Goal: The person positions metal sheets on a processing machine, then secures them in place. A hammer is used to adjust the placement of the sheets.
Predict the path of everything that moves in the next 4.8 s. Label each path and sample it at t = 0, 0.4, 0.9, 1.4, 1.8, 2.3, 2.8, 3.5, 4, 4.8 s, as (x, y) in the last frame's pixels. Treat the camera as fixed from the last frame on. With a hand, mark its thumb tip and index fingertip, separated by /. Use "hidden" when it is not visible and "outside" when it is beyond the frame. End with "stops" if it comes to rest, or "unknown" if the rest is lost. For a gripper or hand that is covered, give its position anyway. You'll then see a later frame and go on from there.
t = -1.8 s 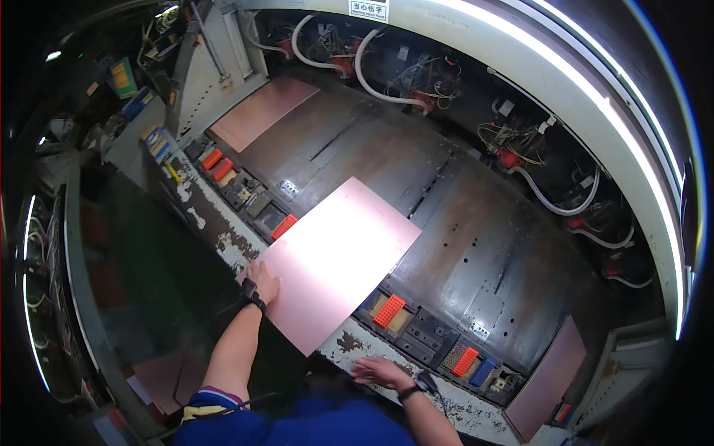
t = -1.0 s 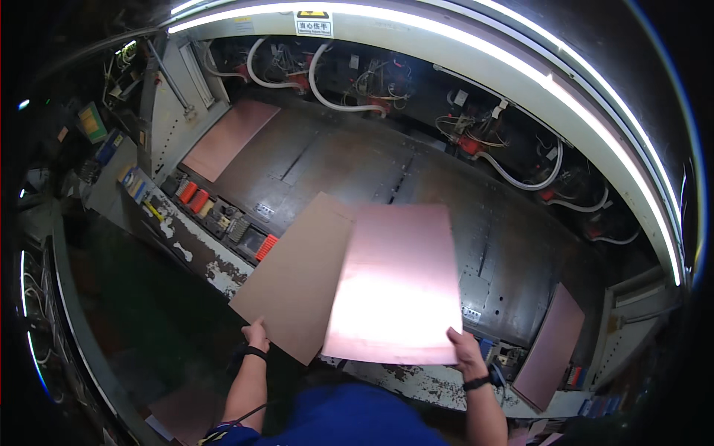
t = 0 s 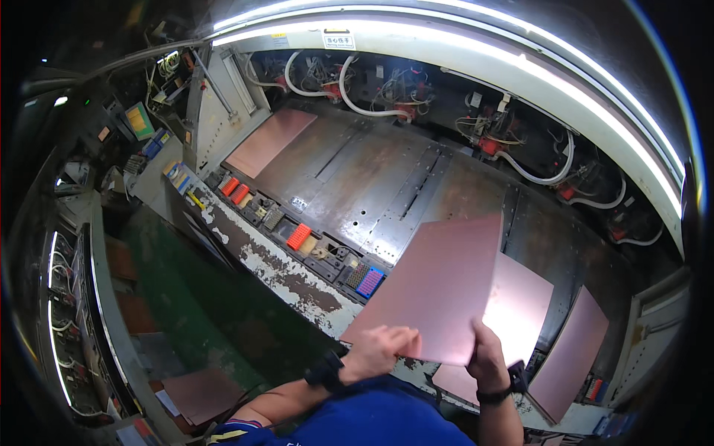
copper-clad sheet: (515, 318) (515, 318) (515, 318) (515, 318) (515, 318) (515, 318) (491, 335) (494, 308) (491, 251) (499, 252)
copper-clad sheet with brown backing: (437, 290) (429, 288) (370, 278) (407, 212) (406, 208) (405, 207) (405, 200) stops
left hand: (395, 348)/(416, 330) (358, 303)/(360, 309) (306, 317)/(313, 319) (355, 237)/(347, 241) (354, 237)/(343, 227) (377, 262)/(376, 242) (418, 365)/(413, 362) (431, 332)/(432, 333) (445, 281)/(431, 279) (505, 341)/(500, 333)
right hand: (473, 322)/(454, 317) (467, 328)/(463, 316) (397, 349)/(396, 345) (427, 269)/(427, 275) (413, 266)/(425, 270) (447, 293)/(450, 300) (494, 403)/(497, 410) (510, 366)/(504, 372) (504, 314)/(506, 322) (555, 359)/(554, 365)

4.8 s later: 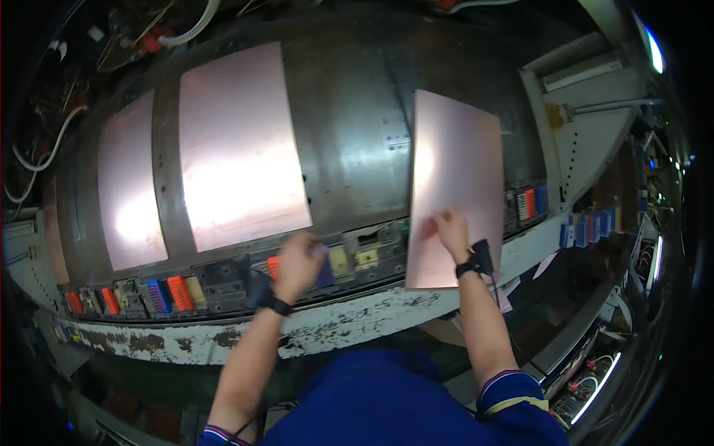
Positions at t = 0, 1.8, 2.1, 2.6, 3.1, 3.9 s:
copper-clad sheet: (455, 187) (567, 213) (522, 213) (422, 194) (390, 115) (394, 111)
copper-clad sheet: hidden (623, 189) (623, 189) (623, 189) (623, 189) (542, 172)
left hand: (321, 252)/(310, 243) (520, 287)/(507, 271) (469, 272)/(465, 259) (377, 275)/(381, 274) (366, 194)/(338, 199) (405, 202)/(385, 165)
right hand: (432, 213)/(438, 218) (580, 244)/(574, 226) (575, 218)/(561, 208) (473, 219)/(467, 217) (445, 181)/(454, 178) (541, 214)/(547, 220)

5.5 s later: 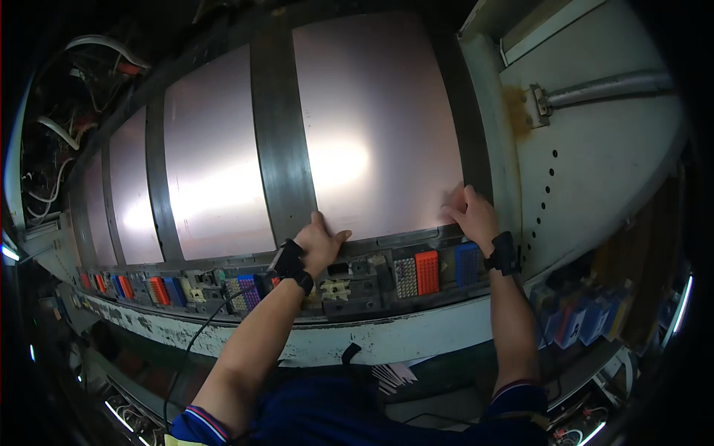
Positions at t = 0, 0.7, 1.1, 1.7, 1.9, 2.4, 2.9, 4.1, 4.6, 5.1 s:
copper-clad sheet: (377, 125) (350, 126) (363, 119) (354, 123) stops
left hand: (349, 233)/(322, 223) (311, 269)/(313, 271) (221, 370)/(224, 373) (220, 391)/(220, 390) (195, 377)/(197, 379) (165, 368)/(167, 370) (113, 328)/(113, 326) (158, 371)/(163, 372) (149, 360)/(151, 358) (131, 333)/(129, 335)
right hand: (447, 209)/(465, 199) (408, 181)/(416, 179) (384, 170)/(391, 171) (161, 348)/(165, 343) (144, 328)/(146, 324) (119, 279)/(121, 277) (111, 286)/(113, 285) (117, 277)/(118, 276) (122, 277)/(124, 275) (156, 294)/(158, 293)

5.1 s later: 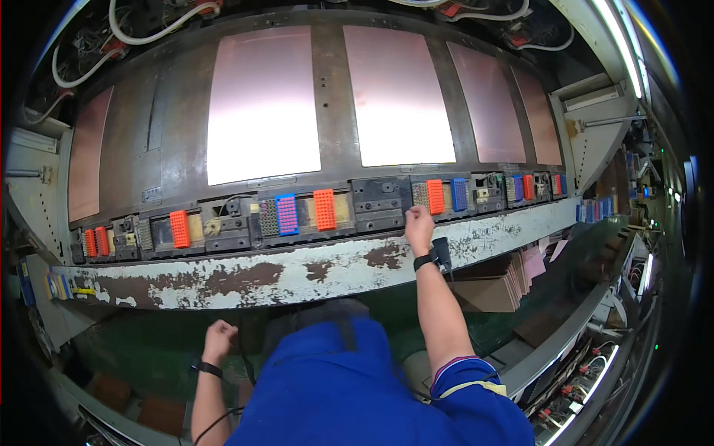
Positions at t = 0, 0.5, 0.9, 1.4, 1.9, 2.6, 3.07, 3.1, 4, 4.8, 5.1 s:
small drill bit: hidden (411, 195) (414, 215) (397, 217) (415, 193) hidden hidden hidden hidden hidden hidden
small drill bit: hidden hidden hidden hidden hidden hidden (501, 188) (501, 188) (518, 203) (508, 186) (505, 184)
left hand: (236, 328)/(232, 334) (335, 250)/(329, 255) (416, 217)/(413, 213) (375, 231)/(377, 247) (258, 373)/(249, 367) (281, 293)/(279, 295) (422, 267)/(415, 261) (432, 266)/(425, 260) (521, 205)/(516, 203) (402, 299)/(400, 305) (407, 330)/(397, 330)
right hand: (404, 210)/(407, 209) (411, 198)/(414, 198) (417, 214)/(416, 216) (402, 216)/(399, 216) (416, 195)/(417, 194) (426, 193)/(428, 193) (499, 190)/(503, 185) (500, 191)/(503, 185) (519, 202)/(518, 204) (509, 188)/(508, 188) (505, 186)/(506, 185)

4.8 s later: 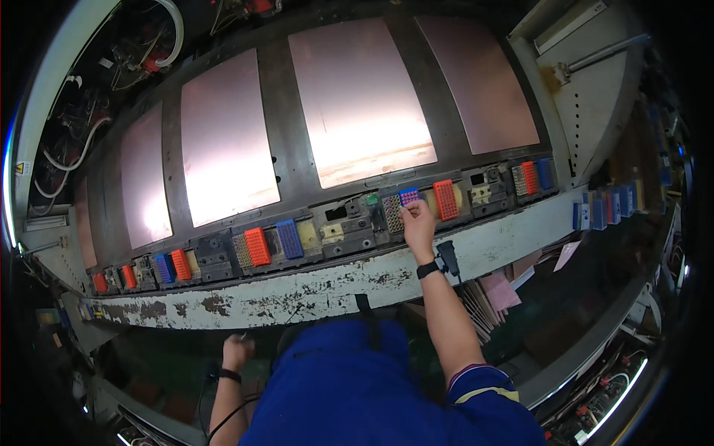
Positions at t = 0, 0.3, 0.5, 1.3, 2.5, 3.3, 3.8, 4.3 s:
small drill bit: hidden hidden hidden hidden (512, 213) (521, 190) (514, 178) (515, 175)
left hand: (248, 340)/(249, 345) (267, 367)/(265, 364) (267, 338)/(264, 332) (312, 321)/(311, 320) (514, 219)/(510, 207) (361, 299)/(361, 306) (357, 358)/(350, 351) (362, 335)/(354, 327)
right hand: (403, 209)/(403, 209) (395, 207)/(398, 206) (394, 209)/(396, 207) (406, 204)/(408, 203) (513, 208)/(515, 211) (521, 185)/(520, 184) (516, 178)/(517, 177) (515, 179)/(517, 178)

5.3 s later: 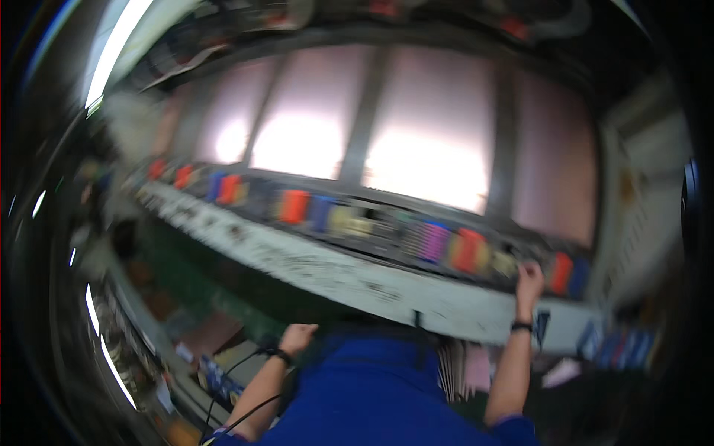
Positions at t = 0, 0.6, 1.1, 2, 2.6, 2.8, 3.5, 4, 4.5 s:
small drill bit: hidden hidden hidden hidden (156, 165) (153, 166) (133, 180) (140, 176) (153, 162)
left hand: (317, 328)/(311, 337) (273, 344)/(273, 351) (227, 328)/(228, 331) (163, 265)/(163, 265) (139, 219)/(140, 220) (137, 204)/(137, 205) (132, 181)/(133, 184) (131, 192)/(130, 194) (146, 254)/(149, 256)
right hand: (520, 266)/(522, 268) (263, 278)/(273, 277) (200, 245)/(206, 243) (152, 194)/(157, 193) (155, 166)/(157, 164) (153, 165)/(154, 164) (132, 177)/(133, 179) (140, 172)/(141, 173) (152, 161)/(153, 160)

